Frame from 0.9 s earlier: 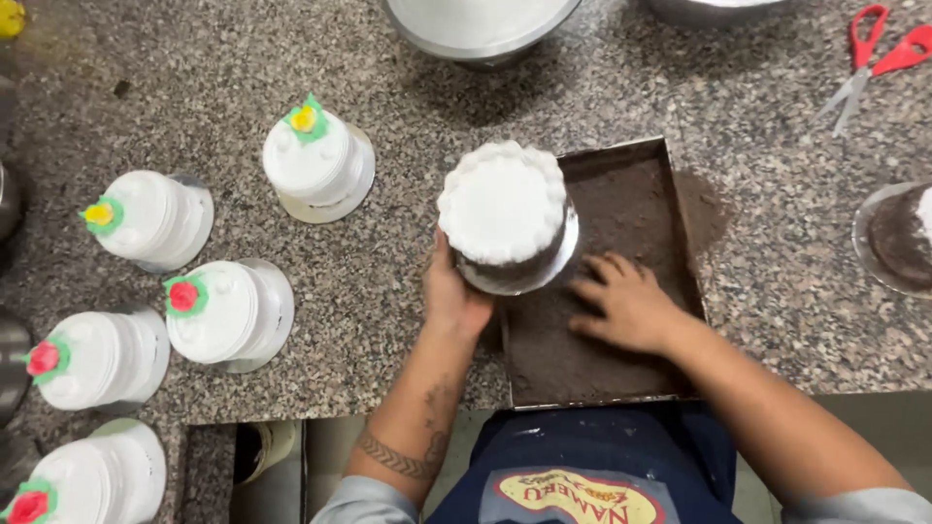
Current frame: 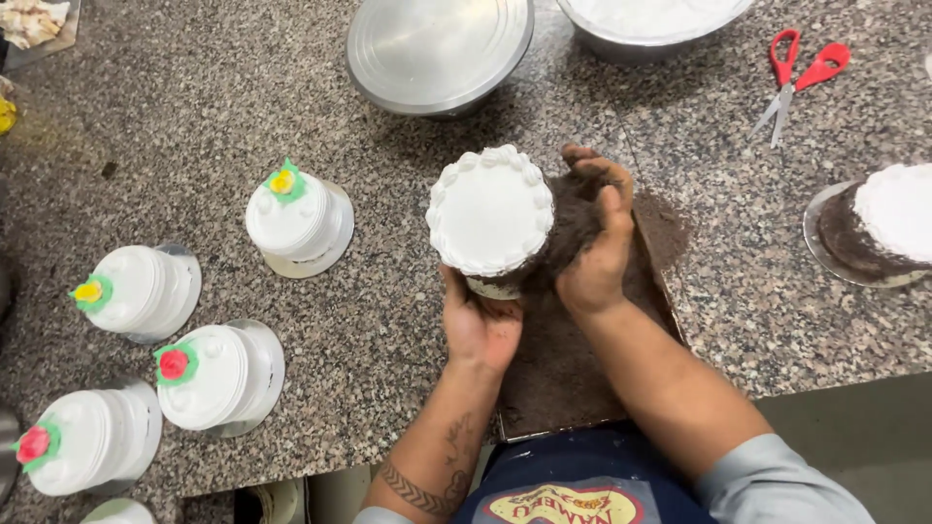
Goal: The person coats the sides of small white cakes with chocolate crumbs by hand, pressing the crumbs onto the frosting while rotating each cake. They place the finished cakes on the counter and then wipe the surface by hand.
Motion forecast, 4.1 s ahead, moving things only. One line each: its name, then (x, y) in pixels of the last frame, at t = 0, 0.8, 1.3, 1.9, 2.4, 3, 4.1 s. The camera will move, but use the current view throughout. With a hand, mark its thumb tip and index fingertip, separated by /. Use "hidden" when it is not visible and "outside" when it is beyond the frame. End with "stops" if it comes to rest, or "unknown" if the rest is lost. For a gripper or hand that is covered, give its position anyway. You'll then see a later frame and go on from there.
small white cake with chocolate crumb sides: (492, 221) (495, 255) (528, 248) (697, 127) (748, 111) (768, 114) (523, 170)
left hand: (443, 265)/(474, 234) (432, 245)/(465, 223) (469, 239)/(499, 219) (631, 119)/(661, 115) (663, 114)/(700, 127) (701, 134)/(711, 142) (496, 238)/(501, 227)
right hand: (608, 195)/(584, 171) (603, 272)/(586, 231) (632, 340)/(630, 302) (770, 415)/(751, 387) (815, 440)/(791, 416) (795, 395)/(778, 372) (588, 358)/(585, 300)

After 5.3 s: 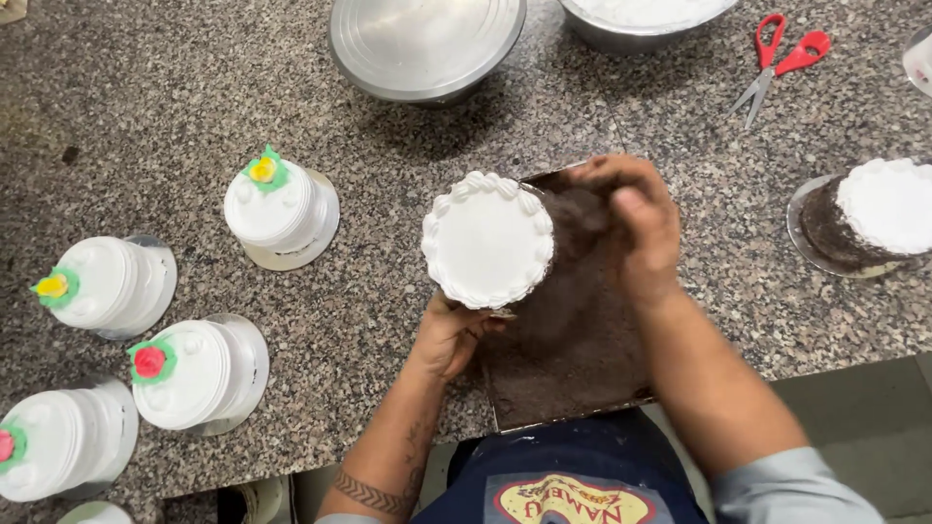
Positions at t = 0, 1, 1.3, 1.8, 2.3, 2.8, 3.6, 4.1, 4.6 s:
small white cake with chocolate crumb sides: (488, 245) (474, 225) (561, 155) (748, 83) (762, 113) stops
metal tray of chocolate crumbs: (565, 303) (565, 303) (565, 303) (565, 303) (565, 303) (565, 303) (567, 307) outside outside
left hand: (484, 313)/(485, 277) (451, 284)/(457, 245) (533, 227)/(537, 201) (710, 144)/(713, 134) (722, 150)/(723, 137) (653, 242)/(647, 205) (433, 375)/(426, 351) (464, 320)/(447, 278) (572, 477)/(585, 425)
right hand: (621, 199)/(591, 179) (577, 329)/(580, 307) (648, 358)/(647, 322) (810, 436)/(799, 410) (807, 422)/(795, 400) (744, 376)/(735, 347) (660, 303)/(666, 289) outside outside

